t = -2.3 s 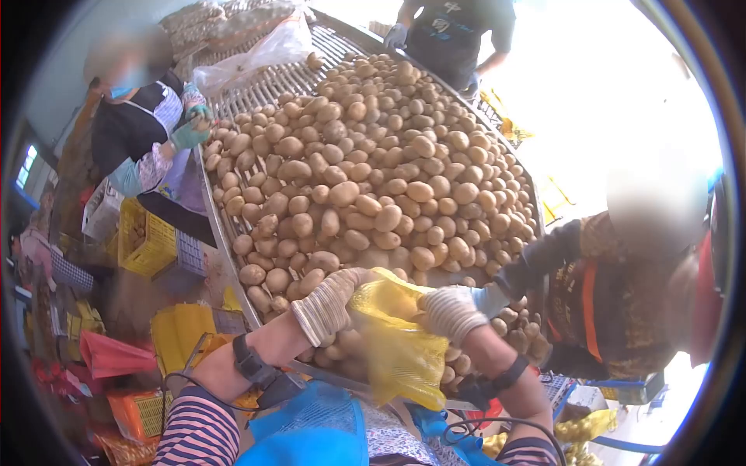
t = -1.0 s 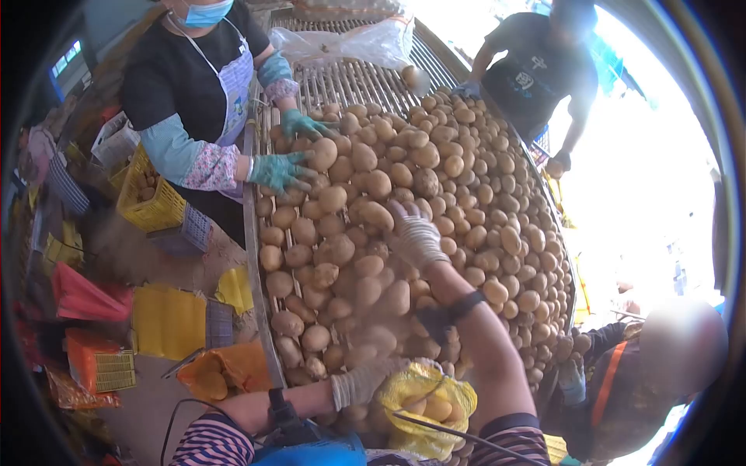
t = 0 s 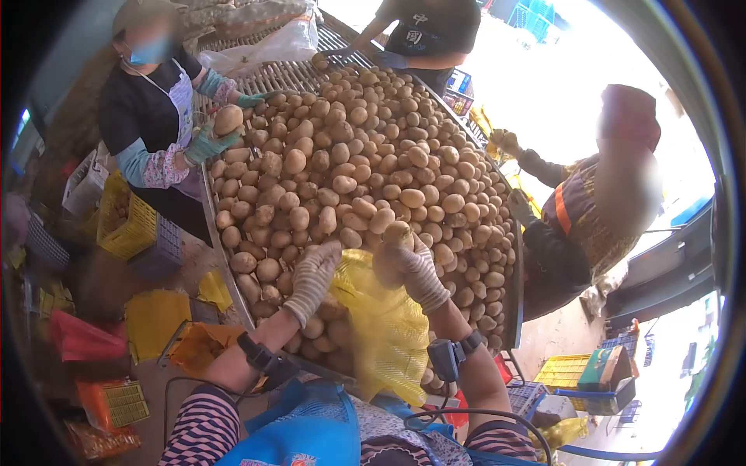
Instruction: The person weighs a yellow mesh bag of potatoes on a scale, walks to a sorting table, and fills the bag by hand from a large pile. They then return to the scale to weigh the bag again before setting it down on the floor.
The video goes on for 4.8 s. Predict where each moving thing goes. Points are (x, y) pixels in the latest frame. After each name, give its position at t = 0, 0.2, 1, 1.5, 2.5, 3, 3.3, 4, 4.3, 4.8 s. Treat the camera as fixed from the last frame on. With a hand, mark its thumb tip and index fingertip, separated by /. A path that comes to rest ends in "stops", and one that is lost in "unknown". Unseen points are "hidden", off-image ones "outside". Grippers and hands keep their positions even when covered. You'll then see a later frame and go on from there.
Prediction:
yellow mesh bag: (385, 326) (384, 350) (393, 336) (395, 309) (390, 340) (380, 291) (382, 307) (388, 343) (385, 341) (356, 337)
brown potato: (397, 236) (381, 264) (167, 268) (118, 266) hidden hidden hidden hidden hidden hidden
brown potato: hidden hidden hidden hidden (331, 184) (185, 322) hidden hidden hidden hidden
left hand: (339, 249)/(341, 247) (395, 274)/(385, 247) (224, 239)/(238, 245) (109, 260)/(116, 266) (336, 192)/(325, 183) (171, 318)/(187, 315) unknown
right hand: (393, 242)/(390, 230) (377, 273)/(374, 264) (362, 301)/(368, 277) (352, 286)/(355, 269) (359, 291)/(369, 270) (362, 288)/(364, 274) unknown

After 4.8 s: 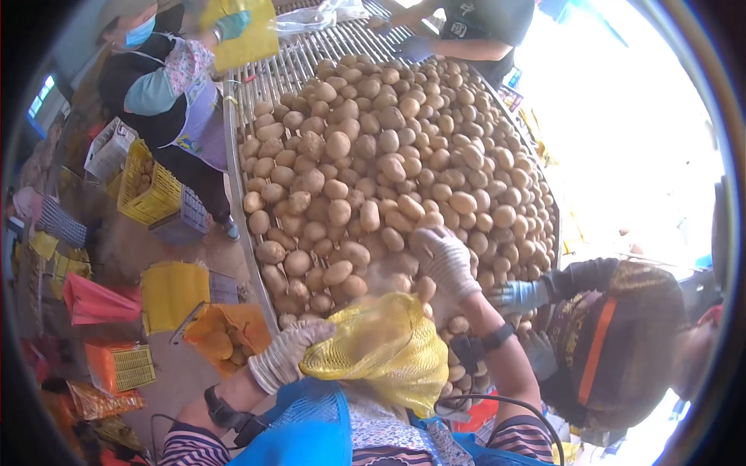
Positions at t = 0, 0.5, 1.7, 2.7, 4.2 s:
yellow mesh bag: (385, 349) (402, 333) (402, 333) (404, 346) (413, 322)
left hand: (335, 326)/(352, 330) (336, 173)/(336, 157) (429, 239)/(421, 217) (386, 317)/(404, 319) (408, 267)/(420, 267)
right hand: (414, 256)/(413, 242) (399, 131)/(405, 111) (513, 240)/(474, 225) (428, 254)/(438, 228) (472, 201)/(495, 196)

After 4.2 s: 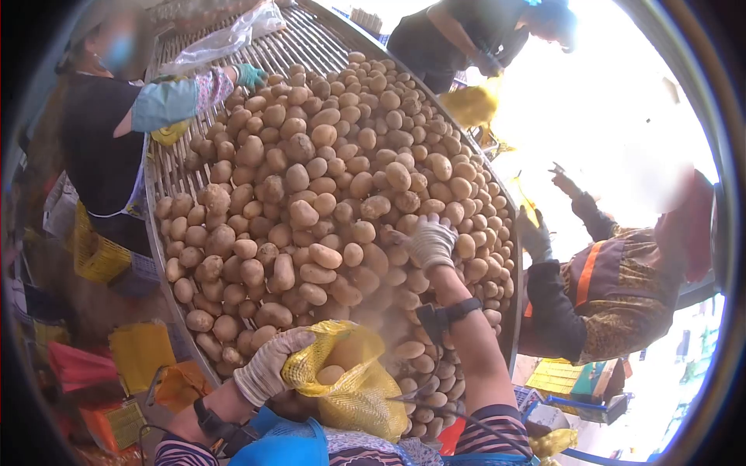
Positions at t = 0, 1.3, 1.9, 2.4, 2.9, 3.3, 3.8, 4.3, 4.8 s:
yellow mesh bag: (347, 379) (341, 401) (340, 391) (345, 399) (338, 401) (342, 390) (338, 369) (329, 387) (345, 412)
brown potato: hidden (421, 259) (419, 259) (396, 353) hidden hidden hidden hidden hidden
large oval potato: hidden hidden hidden hidden hidden hidden (213, 200) (254, 255) (329, 421)
left hand: (315, 342)/(332, 336) (281, 374)/(302, 372) (286, 354)/(301, 351) (281, 377)/(300, 368) (273, 346)/(291, 344) (276, 366)/(293, 366) (277, 359)/(294, 351) (259, 353)/(278, 347) (272, 394)/(296, 386)
right hand: (399, 233)/(428, 220) (389, 315)/(392, 292) (423, 271)/(430, 241) (410, 334)/(400, 339) (306, 377)/(294, 361) (291, 197)/(293, 180) (210, 191)/(214, 172) (255, 272)/(257, 229) (372, 431)/(366, 400)

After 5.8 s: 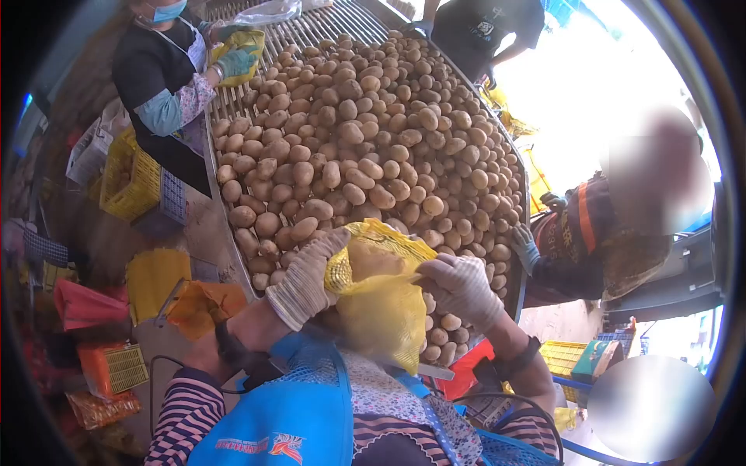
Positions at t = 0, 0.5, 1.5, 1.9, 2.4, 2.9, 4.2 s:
yellow mesh bag: (379, 294) (372, 268) (366, 270) (358, 279) (364, 287) (357, 310) (353, 297)
small potato: hidden hidden hidden hidden (400, 231) (334, 280) hidden
left hand: (342, 240)/(357, 238) (335, 242)/(353, 246) (326, 291)/(338, 292) (306, 297)/(319, 293) (301, 279)/(320, 276) (299, 273)/(325, 265) (286, 283)/(308, 284)
right hand: (415, 290)/(416, 284) (392, 204)/(380, 189) (374, 223)/(376, 216) (388, 221)/(383, 208) (391, 242)/(397, 218) (343, 308)/(328, 275) (351, 206)/(346, 189)

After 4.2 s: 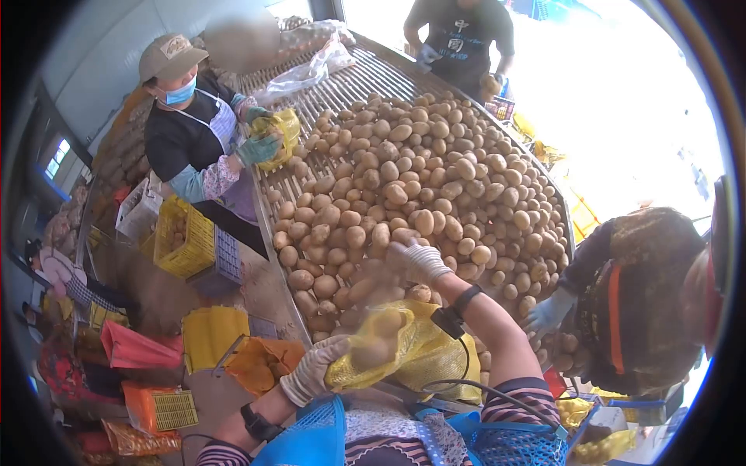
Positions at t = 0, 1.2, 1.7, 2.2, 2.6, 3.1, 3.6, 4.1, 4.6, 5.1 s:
yellow mesh bag: (408, 349) (399, 359) (396, 354) (424, 386) (419, 395) (416, 351) (420, 371) (417, 378) hidden outside
left hand: (346, 340)/(366, 340) (342, 342)/(352, 332) (343, 329)/(358, 325) (387, 327)/(407, 321) (358, 354)/(380, 339) (331, 330)/(352, 321) (355, 330)/(375, 315) (356, 364)/(367, 352) unknown
right hand: (402, 265)/(397, 249) (396, 288)/(404, 270) (422, 323)/(432, 325) (555, 357)/(548, 367) (457, 359)/(465, 340) (501, 367)/(526, 348) (398, 349)/(398, 310) (409, 319)/(425, 334) unknown

